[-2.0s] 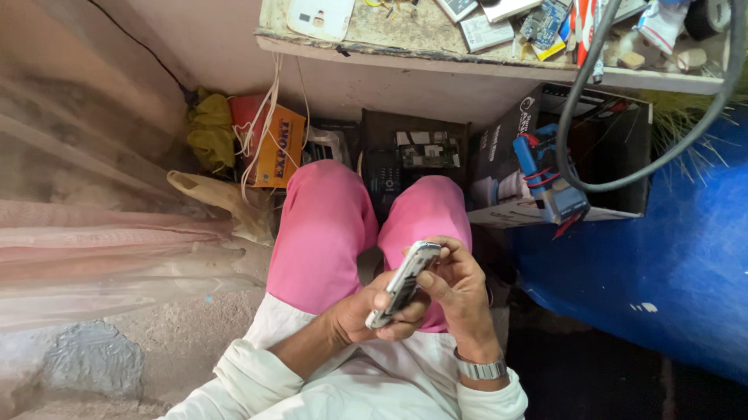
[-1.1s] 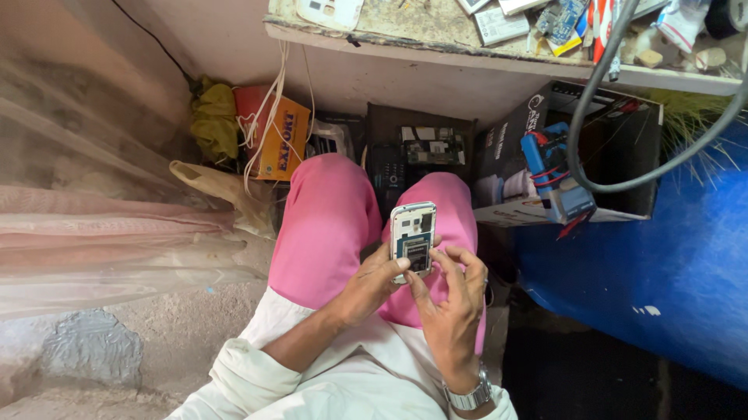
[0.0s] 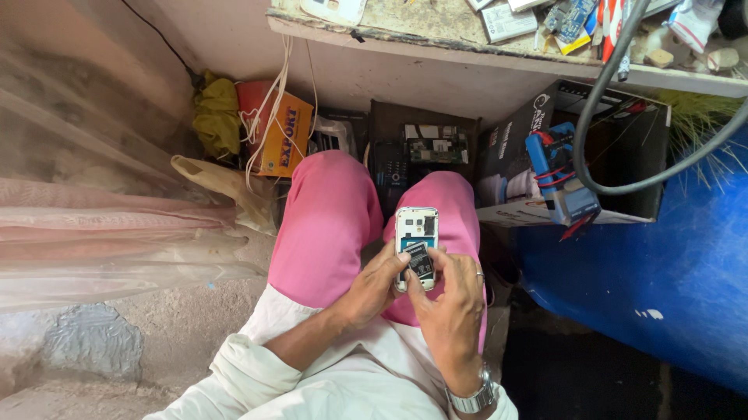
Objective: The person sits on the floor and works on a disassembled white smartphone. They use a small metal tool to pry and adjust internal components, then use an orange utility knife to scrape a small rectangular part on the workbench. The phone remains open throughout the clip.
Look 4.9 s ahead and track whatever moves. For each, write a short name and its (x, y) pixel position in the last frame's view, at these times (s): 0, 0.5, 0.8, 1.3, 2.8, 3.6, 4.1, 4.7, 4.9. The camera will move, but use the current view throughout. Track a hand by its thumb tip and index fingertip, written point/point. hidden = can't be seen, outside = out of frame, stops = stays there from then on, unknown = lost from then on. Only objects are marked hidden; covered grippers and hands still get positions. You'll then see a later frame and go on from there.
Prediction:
right hand: (410, 276)/(430, 252) (423, 268)/(426, 251) (424, 268)/(426, 252) (418, 272)/(422, 255) (416, 277)/(426, 260) (416, 280)/(428, 264) (417, 276)/(424, 261) (412, 272)/(420, 253) (401, 281)/(418, 249)

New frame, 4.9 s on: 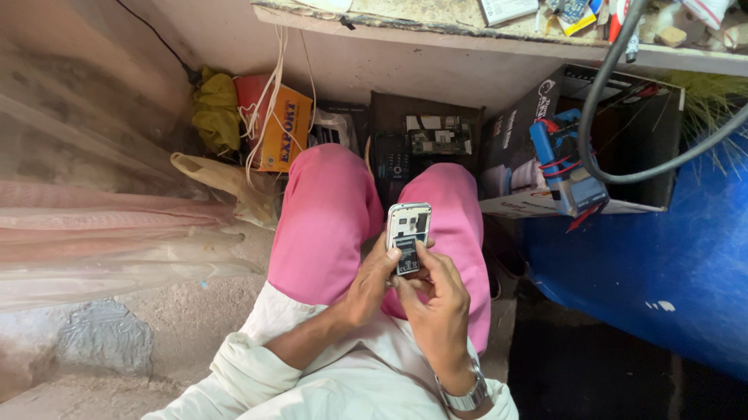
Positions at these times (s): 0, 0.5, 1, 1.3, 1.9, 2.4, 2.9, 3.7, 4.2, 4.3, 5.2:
white smartphone with open back: (408, 240) (411, 243) (408, 244) (405, 245) (405, 246) (406, 249) (364, 261) (346, 261) (347, 261) (349, 261) (348, 255)
black Samsung phone battery: (407, 255) (405, 258) (404, 258) (400, 260) (399, 260) (399, 264) (358, 275) (342, 272) (343, 273) (344, 273) (346, 266)
left hand: (392, 250)/(414, 233) (392, 250)/(415, 240) (391, 248)/(413, 238) (386, 250)/(411, 236) (386, 258)/(411, 235) (384, 266)/(410, 241) (351, 274)/(374, 255) (326, 282)/(351, 254) (330, 282)/(354, 257) (330, 282)/(355, 256) (335, 275)/(355, 261)
right hand: (398, 278)/(416, 245) (400, 275)/(411, 244) (399, 273)/(408, 244) (394, 276)/(404, 249) (392, 278)/(400, 252) (392, 282)/(399, 259) (359, 297)/(358, 270) (348, 296)/(341, 276) (345, 293)/(341, 273) (345, 293)/(341, 273) (343, 287)/(343, 265)

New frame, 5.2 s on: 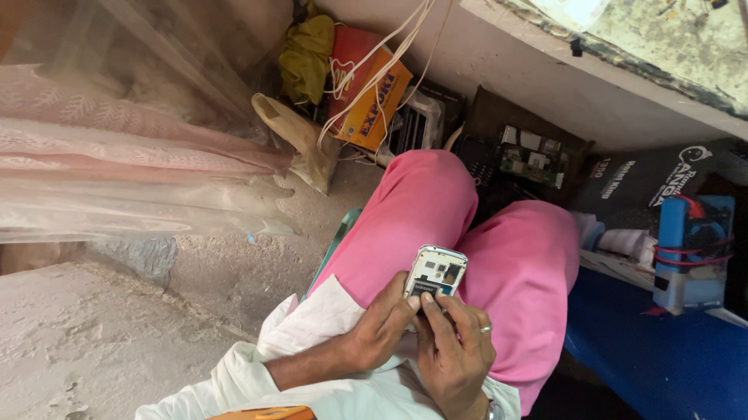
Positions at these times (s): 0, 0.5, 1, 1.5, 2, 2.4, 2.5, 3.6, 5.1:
white smartphone with open back: (432, 282) (435, 298) (438, 302) (439, 302) (440, 303) (440, 303) (440, 303) (443, 309) (478, 327)
black Samsung phone battery: (427, 293) (426, 304) (430, 307) (432, 307) (433, 309) (432, 308) (432, 309) (431, 317) (614, 249)
left hand: (412, 298)/(434, 289) (418, 302)/(432, 284) (420, 305)/(433, 286) (422, 303)/(433, 288) (425, 305)/(434, 295) (424, 304)/(433, 292) (424, 305)/(433, 292) (421, 319)/(434, 289) (475, 323)/(489, 296)
right hand: (416, 313)/(428, 294) (411, 319)/(465, 271) (415, 323)/(452, 286) (415, 322)/(452, 289) (416, 322)/(448, 296) (421, 318)/(451, 293) (422, 317)/(452, 293) (421, 326)/(455, 306) (641, 273)/(637, 260)

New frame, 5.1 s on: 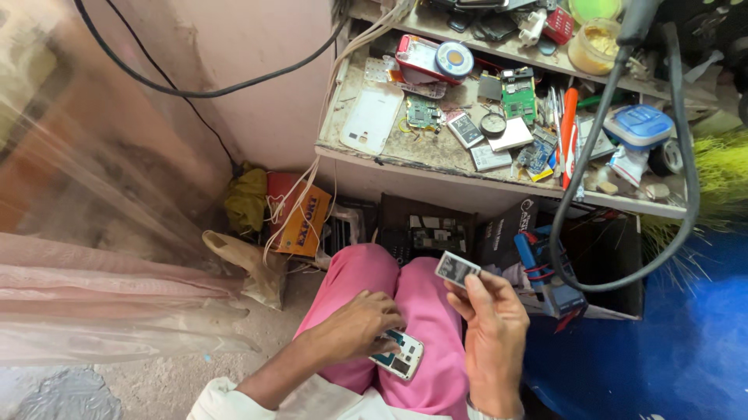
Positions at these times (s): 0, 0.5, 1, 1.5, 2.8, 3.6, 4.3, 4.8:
black Samsung phone battery: (457, 270) (451, 183) (449, 160) (442, 154) (437, 157) (427, 144) (414, 144) (433, 149)
orange utility knife: (569, 121) (569, 121) (569, 121) (571, 114) (549, 128) (517, 138) (560, 207) (605, 217)
left hand: (397, 352)/(402, 328) (434, 203)/(450, 163) (428, 176)/(446, 152) (425, 172)/(439, 153) (433, 179)/(437, 159) (422, 156)/(427, 137) (400, 136)/(412, 135) (420, 146)/(420, 146)
right hand: (474, 280)/(473, 273) (457, 194)/(463, 193) (567, 152)/(565, 154) (557, 130)/(583, 144) (560, 147)/(552, 132) (499, 168)/(504, 157) (551, 204)/(536, 211) (579, 204)/(567, 194)

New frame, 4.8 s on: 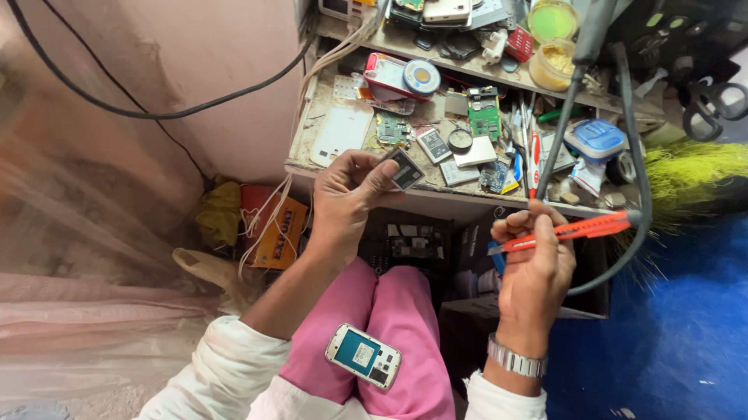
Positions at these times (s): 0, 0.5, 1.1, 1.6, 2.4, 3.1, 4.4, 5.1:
white smartphone with open back: (363, 356) (363, 356) (363, 356) (363, 356) (363, 356) (363, 356) (363, 356) (379, 368)
black Samsung phone battery: (401, 169) (427, 169) (410, 179) (445, 174) (499, 165) stops
black phone battery with white edges: (434, 145) (434, 145) (434, 145) (434, 145) (444, 150) (447, 148) (397, 234) (433, 302)
orange utility knife: (567, 231) (554, 180) (504, 236) (512, 223) (532, 239) (521, 259) (528, 160) (528, 160)
left hand: (388, 166)/(389, 165) (421, 176)/(419, 165) (396, 196)/(409, 177) (415, 181)/(437, 166) (443, 166)/(435, 134) (442, 152)/(447, 136) (385, 240)/(388, 236) (374, 367)/(375, 352)
right hand: (544, 217)/(533, 207) (531, 178)/(525, 182) (469, 195)/(473, 188) (504, 189)/(515, 180) (522, 190)/(533, 174) (504, 208)/(514, 188) (472, 206)/(486, 198) (437, 313)/(446, 287)

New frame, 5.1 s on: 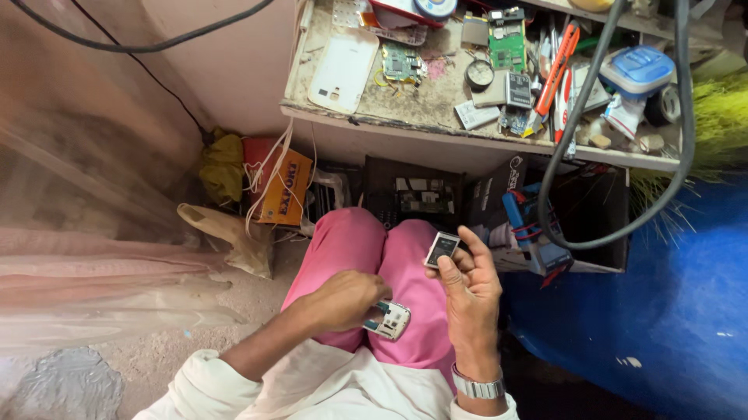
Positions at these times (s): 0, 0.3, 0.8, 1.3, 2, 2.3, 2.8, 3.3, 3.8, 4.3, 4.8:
white smartphone with open back: (383, 317) (392, 292) (403, 294) (404, 297) (400, 301) (401, 299) (400, 298) (402, 297) (398, 296) (394, 310) (397, 310)
black phone battery with white edges: (442, 251) (424, 299) (399, 311) (401, 313) (397, 316) (397, 312) (395, 309) (396, 309) (393, 308) (393, 318) (394, 319)
left hand: (378, 316)/(380, 302) (393, 286)/(395, 266) (394, 302)/(401, 271) (396, 310)/(401, 275) (394, 312)/(397, 268) (393, 315)/(398, 271) (391, 317)/(398, 272) (392, 318)/(400, 273) (396, 311)/(398, 267) (395, 319)/(399, 271) (397, 322)/(402, 274)
right hand: (446, 261)/(456, 235) (423, 311)/(433, 286) (398, 327)/(410, 302) (398, 329)/(403, 303) (392, 331)/(402, 307) (391, 330)/(402, 310) (389, 330)/(400, 311) (393, 327)/(400, 308) (391, 323)/(400, 304) (388, 332)/(407, 275) (384, 332)/(408, 293)

